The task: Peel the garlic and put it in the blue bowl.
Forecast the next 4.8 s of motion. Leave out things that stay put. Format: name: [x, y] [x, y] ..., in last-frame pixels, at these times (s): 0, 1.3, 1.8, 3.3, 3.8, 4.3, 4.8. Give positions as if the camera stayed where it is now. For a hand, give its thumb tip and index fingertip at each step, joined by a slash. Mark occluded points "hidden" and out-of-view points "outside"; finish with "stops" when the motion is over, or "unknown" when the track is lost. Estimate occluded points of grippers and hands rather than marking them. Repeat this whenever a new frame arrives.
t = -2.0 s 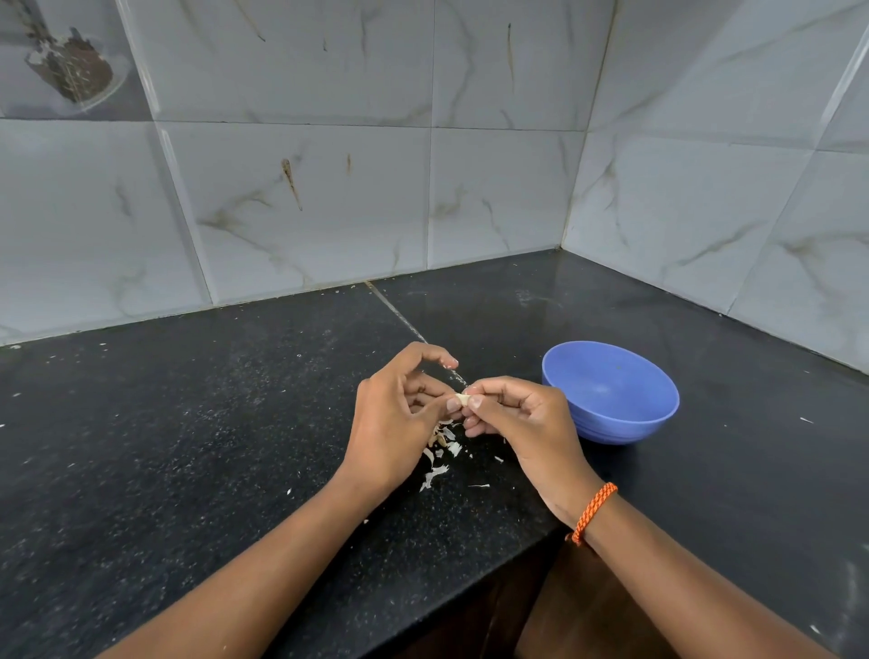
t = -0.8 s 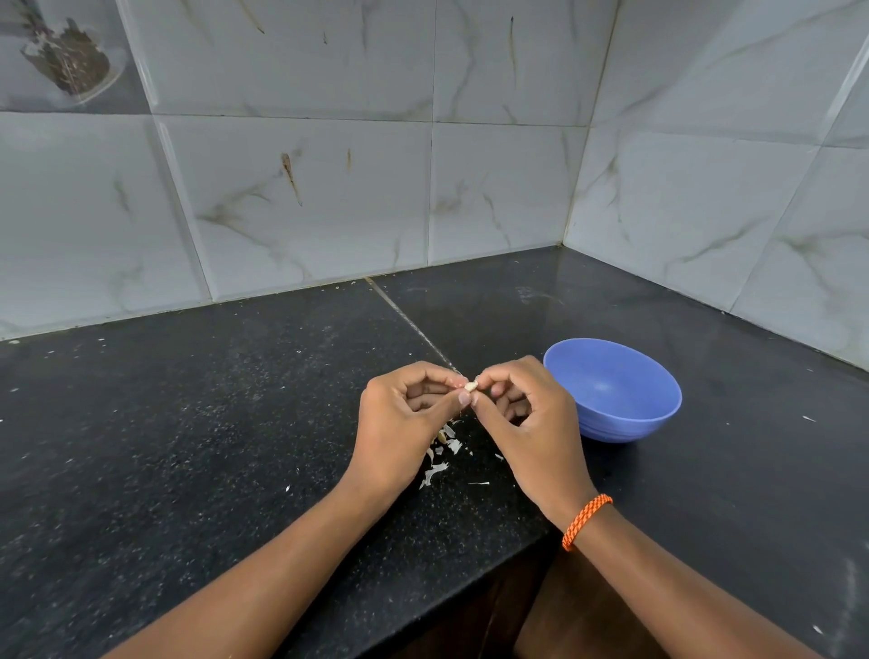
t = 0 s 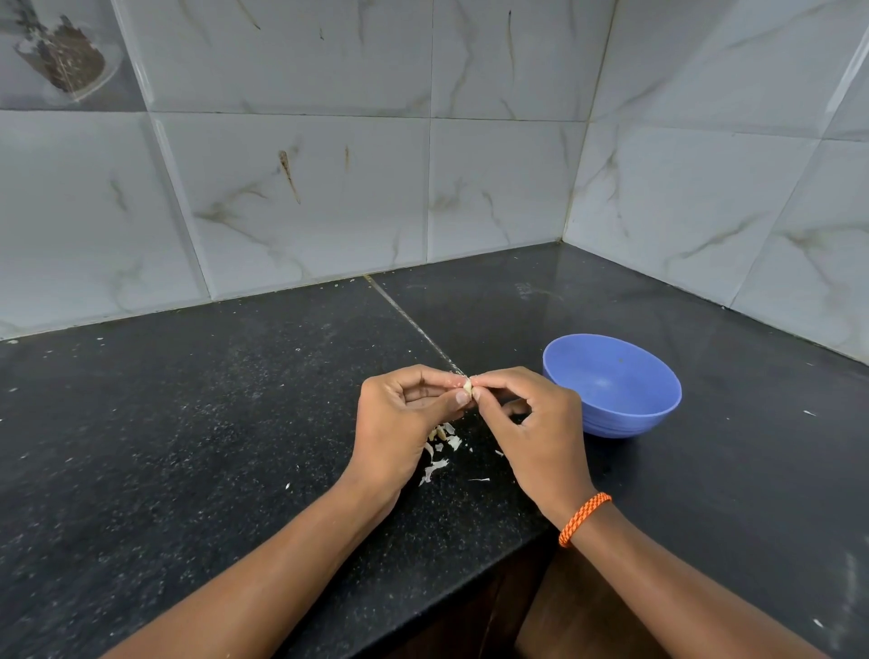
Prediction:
right hand: [479, 390]/[474, 378] [489, 381]/[497, 357] [477, 387]/[485, 351] [460, 399]/[466, 369] [472, 395]/[468, 377] [482, 390]/[476, 378] [477, 396]/[473, 385]

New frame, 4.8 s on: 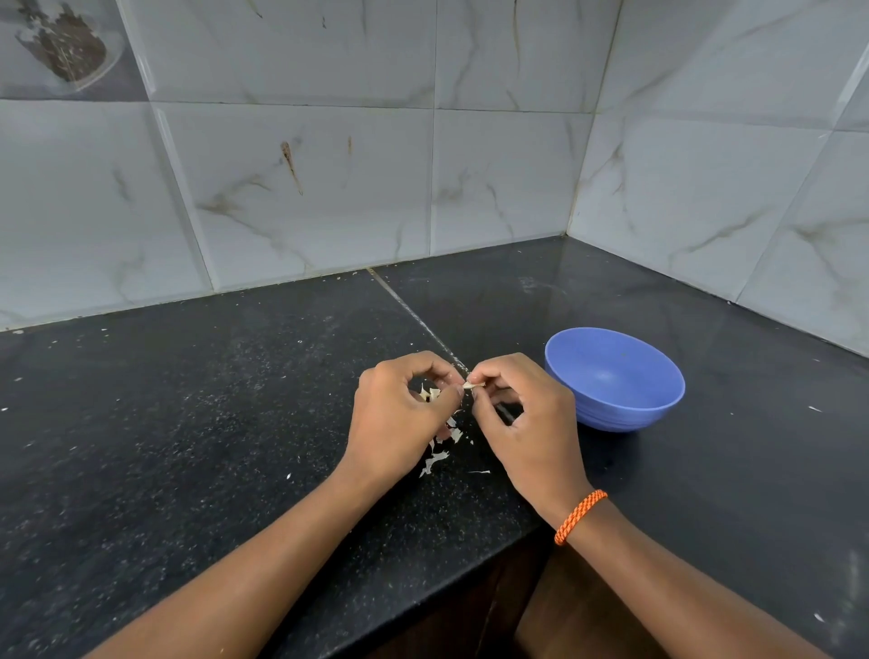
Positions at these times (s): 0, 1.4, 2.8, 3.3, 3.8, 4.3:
left hand: [453, 387]/[459, 389] [460, 385]/[457, 383] [463, 376]/[456, 392] [460, 377]/[451, 385] [461, 401]/[440, 409] [462, 384]/[464, 376]
right hand: [478, 389]/[475, 377] [471, 390]/[470, 375] [479, 386]/[477, 360] [484, 383]/[482, 357] [485, 382]/[492, 346] [483, 384]/[498, 341]

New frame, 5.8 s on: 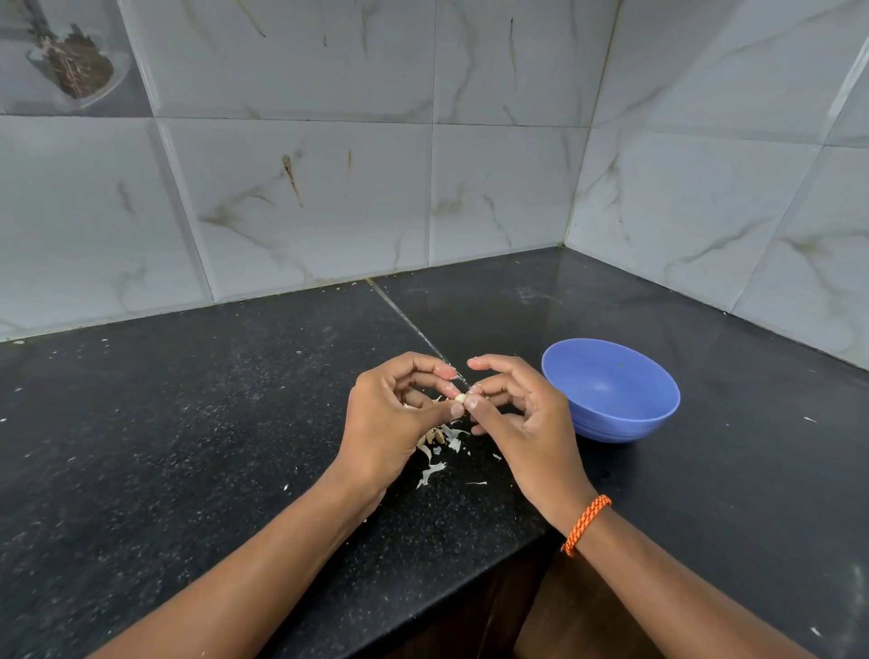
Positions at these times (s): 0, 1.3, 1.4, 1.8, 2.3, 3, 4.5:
left hand: [468, 405]/[452, 374] [452, 396]/[459, 371] [453, 398]/[460, 370] [450, 397]/[454, 378] [471, 402]/[448, 355] [466, 394]/[440, 359] [458, 393]/[443, 340]
right hand: [472, 397]/[474, 365] [466, 404]/[473, 361] [465, 405]/[474, 358] [467, 406]/[473, 361] [476, 397]/[479, 387] [471, 399]/[473, 396] [499, 387]/[475, 383]

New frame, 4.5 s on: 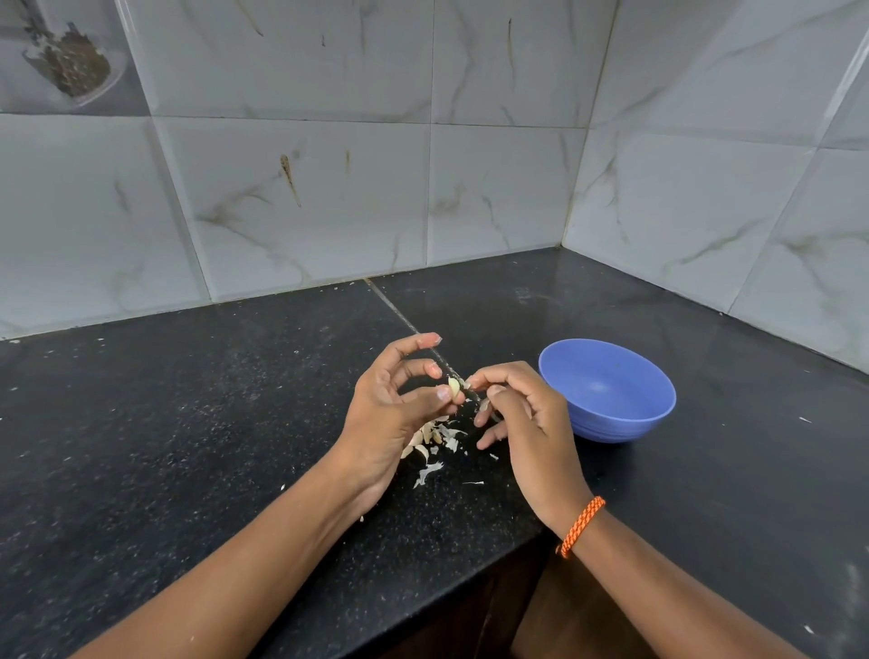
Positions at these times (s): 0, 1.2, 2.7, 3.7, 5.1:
small garlic clove: [454, 386] [442, 386] [437, 388] stops
left hand: [455, 393]/[440, 340] [442, 391]/[432, 342] stops
right hand: [496, 387]/[472, 383] [487, 384]/[484, 362] [485, 386]/[486, 345] [472, 398]/[487, 348] [466, 414]/[471, 359]

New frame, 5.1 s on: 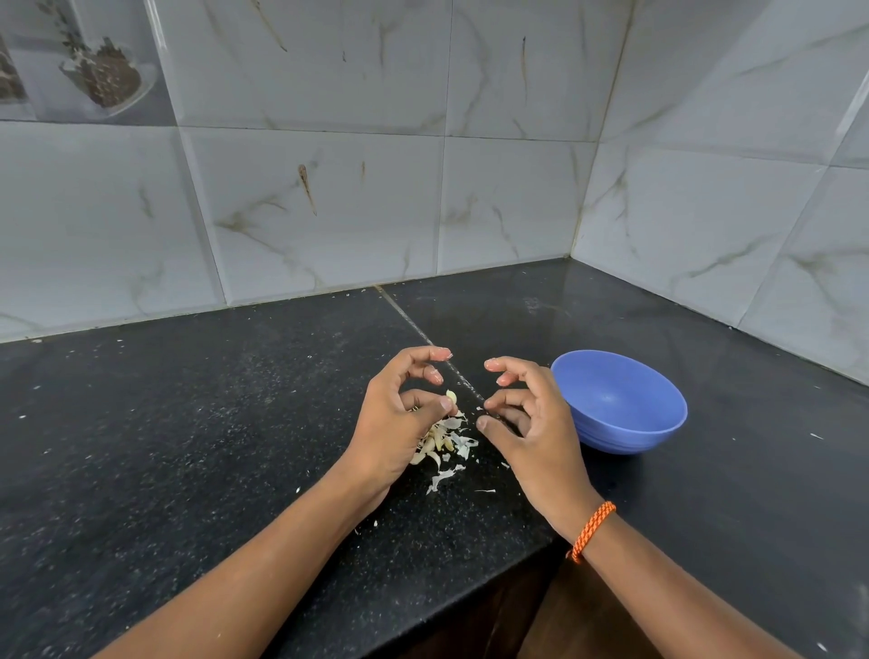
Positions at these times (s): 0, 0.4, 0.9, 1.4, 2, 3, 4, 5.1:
small garlic clove: [451, 397] [459, 403] [488, 392] [605, 415] stops
small garlic clove: [418, 458] [418, 458] [418, 458] [418, 458] [409, 460] [466, 415] [475, 406] [489, 417]
left hand: [450, 402]/[448, 356] [459, 405]/[458, 356] [454, 384]/[452, 364] [425, 373]/[435, 380] [397, 386]/[418, 388] [456, 396]/[459, 410] [449, 409]/[460, 404] [448, 403]/[444, 410]
right hand: [478, 422]/[485, 368] [482, 414]/[487, 365] [493, 388]/[496, 338] [599, 344]/[596, 328] [403, 451]/[406, 449] [469, 421]/[473, 381] [484, 407]/[468, 393] [492, 421]/[475, 406]

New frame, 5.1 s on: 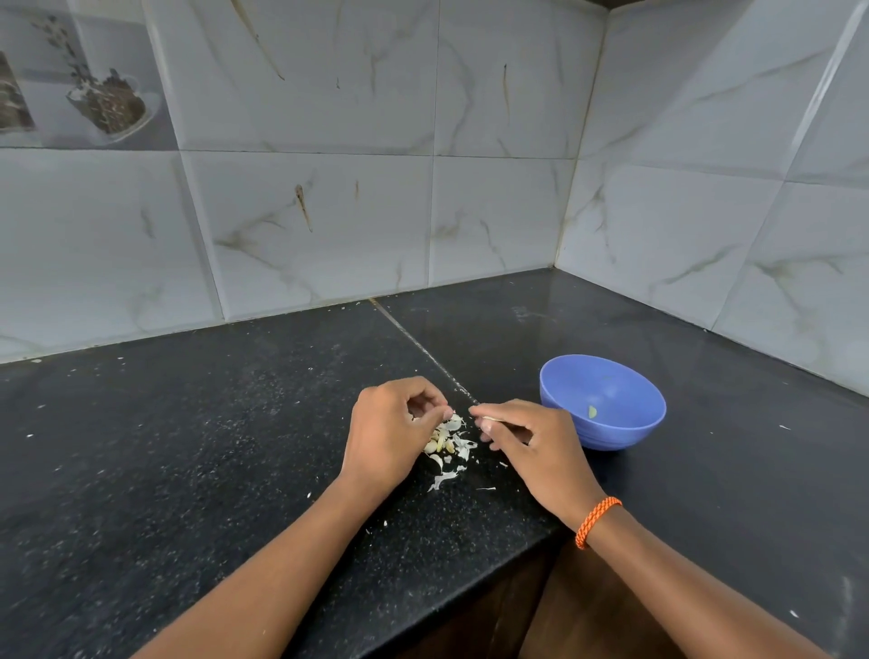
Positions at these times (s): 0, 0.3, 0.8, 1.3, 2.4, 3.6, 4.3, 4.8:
left hand: [448, 407]/[445, 413] [443, 402]/[459, 396] [471, 416]/[468, 422] [468, 418]/[462, 425] [435, 400]/[451, 388] [464, 428]/[473, 402] [465, 411]/[478, 410] [467, 411]/[469, 416]
right hand: [489, 422]/[473, 409] [494, 413]/[474, 391] [482, 416]/[484, 412] [481, 419]/[475, 405] [491, 424]/[479, 428] [481, 432]/[469, 412] [487, 415]/[484, 410] [479, 415]/[479, 415]

